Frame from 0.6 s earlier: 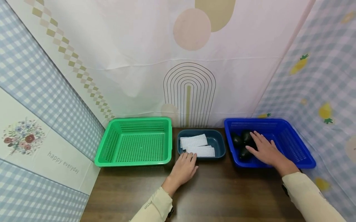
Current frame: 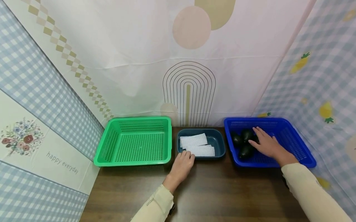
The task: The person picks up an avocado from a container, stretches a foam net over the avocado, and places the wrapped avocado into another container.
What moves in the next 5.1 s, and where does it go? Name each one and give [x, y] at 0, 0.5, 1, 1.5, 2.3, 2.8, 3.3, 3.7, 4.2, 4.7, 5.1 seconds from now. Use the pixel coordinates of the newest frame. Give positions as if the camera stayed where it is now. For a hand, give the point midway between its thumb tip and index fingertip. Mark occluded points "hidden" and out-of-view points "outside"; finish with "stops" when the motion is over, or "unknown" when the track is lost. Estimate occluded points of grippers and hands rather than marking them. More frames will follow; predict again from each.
dark green avocado: [254, 144] [254, 144] [254, 144] [254, 144] [258, 142] [260, 140] [261, 134] [258, 132] [249, 136] [239, 142] [230, 151]
right hand: [251, 134] [257, 131] [263, 131] [259, 134] [260, 138] [261, 135] [261, 130] [259, 129] [247, 134] [236, 140] [227, 149]

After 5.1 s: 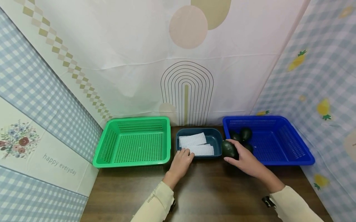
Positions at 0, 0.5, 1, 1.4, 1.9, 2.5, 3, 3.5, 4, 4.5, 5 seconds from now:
dark green avocado: [229, 150] [219, 169] [217, 174] [217, 176] [218, 175] [218, 174] stops
left hand: [192, 156] [192, 156] [192, 156] [192, 156] [192, 156] [191, 156] [192, 156] [191, 156] [191, 157] [196, 149] [196, 147]
right hand: [226, 148] [216, 166] [217, 173] [218, 174] [217, 173] [218, 172] [218, 171] [217, 164] [216, 153] [213, 148] [212, 145]

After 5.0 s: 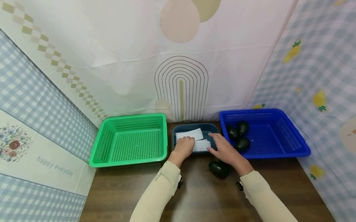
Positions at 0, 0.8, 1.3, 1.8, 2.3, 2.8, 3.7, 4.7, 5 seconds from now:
white foam net sleeve: [199, 146] [199, 142] [198, 141] [201, 139] [202, 143] [205, 142] [200, 143] [203, 148] [200, 147]
left hand: [193, 143] [192, 141] [190, 140] [193, 140] [195, 142] [206, 139] [200, 131] [204, 140] [200, 135]

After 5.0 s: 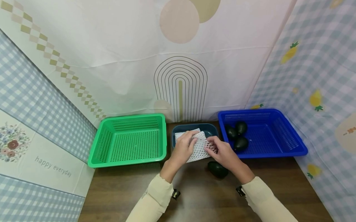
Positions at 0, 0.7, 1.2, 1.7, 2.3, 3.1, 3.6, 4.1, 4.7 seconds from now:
dark green avocado: [217, 170] [217, 170] [217, 170] [217, 170] [216, 168] [217, 158] [220, 139] [212, 131] [204, 132]
white foam net sleeve: [199, 147] [198, 141] [197, 139] [192, 134] [191, 132] [189, 131] [190, 133] stops
left hand: [199, 135] [201, 139] [198, 140] [192, 135] [188, 133] [186, 131] [188, 132] [189, 134] [191, 133]
right hand: [207, 145] [206, 145] [207, 142] [213, 154] [216, 166] [216, 156] [220, 139] [214, 131] [205, 132]

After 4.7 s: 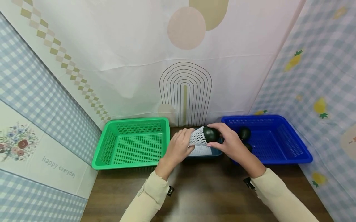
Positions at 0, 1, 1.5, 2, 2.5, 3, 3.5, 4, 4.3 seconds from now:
dark green avocado: [207, 136] [202, 139] [204, 139] [210, 136] [206, 139] [200, 143] [197, 143] [183, 138] [171, 131]
white foam net sleeve: [196, 137] [196, 140] [197, 140] [197, 137] [198, 140] [200, 142] [198, 141] [185, 136] [172, 128]
left hand: [195, 136] [199, 139] [201, 140] [191, 138] [198, 142] [201, 143] [199, 143] [185, 137] [172, 131]
right hand: [209, 136] [204, 139] [208, 138] [213, 135] [210, 137] [207, 140] [202, 141] [200, 139] [193, 147]

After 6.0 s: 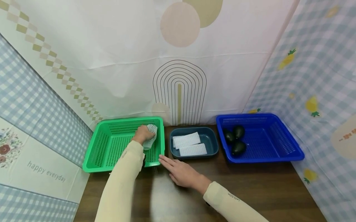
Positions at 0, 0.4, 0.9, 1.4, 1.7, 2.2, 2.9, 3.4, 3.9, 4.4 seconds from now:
left hand: [152, 133] [154, 135] [153, 132] [154, 128] [157, 127] [169, 128] [186, 149] [186, 156] stops
right hand: [166, 167] [166, 167] [166, 168] [168, 167] [178, 164] [202, 153] [228, 144] [236, 144] [238, 148] [239, 151]

